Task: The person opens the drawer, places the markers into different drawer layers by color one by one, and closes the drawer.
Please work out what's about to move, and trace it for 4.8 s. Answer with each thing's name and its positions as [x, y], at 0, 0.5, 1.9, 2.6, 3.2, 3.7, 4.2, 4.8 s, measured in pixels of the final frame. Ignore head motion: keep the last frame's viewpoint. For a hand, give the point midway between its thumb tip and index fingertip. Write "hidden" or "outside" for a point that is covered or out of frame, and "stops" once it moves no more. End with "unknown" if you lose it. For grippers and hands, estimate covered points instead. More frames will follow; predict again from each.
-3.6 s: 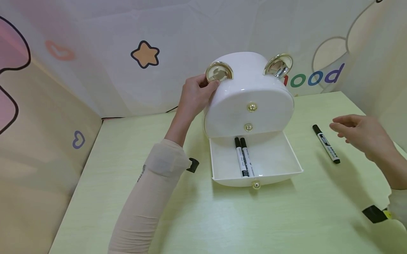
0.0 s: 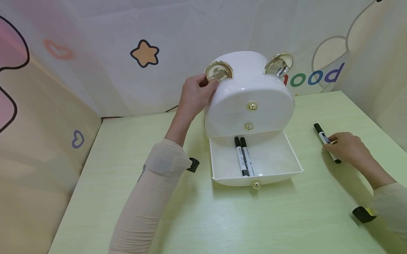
black-capped white marker: [328, 143] [328, 140] [318, 145] [310, 153] [304, 157] [298, 158] [287, 155] [274, 151]
right hand: [322, 142] [322, 140] [310, 145] [302, 152] [296, 156] [289, 159] [279, 156] [268, 153]

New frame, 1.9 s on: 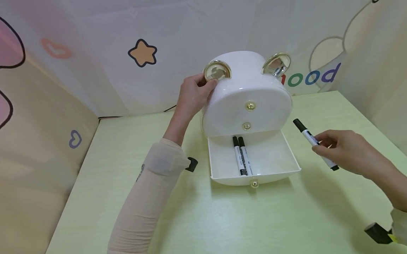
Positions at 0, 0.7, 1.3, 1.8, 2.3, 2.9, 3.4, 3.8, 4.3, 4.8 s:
black-capped white marker: [315, 145] [308, 152] [302, 156] [296, 158] [284, 154] [272, 151] [266, 149] [249, 155] stops
right hand: [308, 144] [300, 151] [294, 155] [287, 158] [277, 155] [266, 152] [261, 150] [261, 149] [267, 153] [272, 169]

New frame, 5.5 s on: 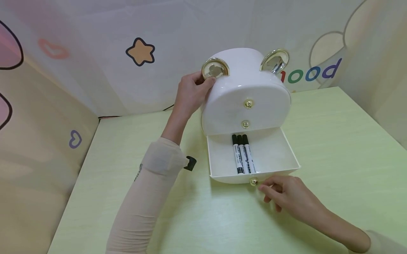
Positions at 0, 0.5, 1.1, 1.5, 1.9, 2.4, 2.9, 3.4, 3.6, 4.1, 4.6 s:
black-capped white marker: [249, 153] [249, 153] [249, 153] [249, 151] [248, 147] [245, 142] [244, 136] hidden hidden hidden hidden
white drawer with gold knob: [252, 158] [252, 158] [253, 157] [254, 156] [253, 151] [250, 148] [247, 144] [244, 140] [244, 139] [241, 138] hidden
right hand: [257, 185] [252, 184] [250, 183] [250, 181] [249, 175] [247, 168] [244, 159] [241, 150] [240, 148] [241, 144] unknown

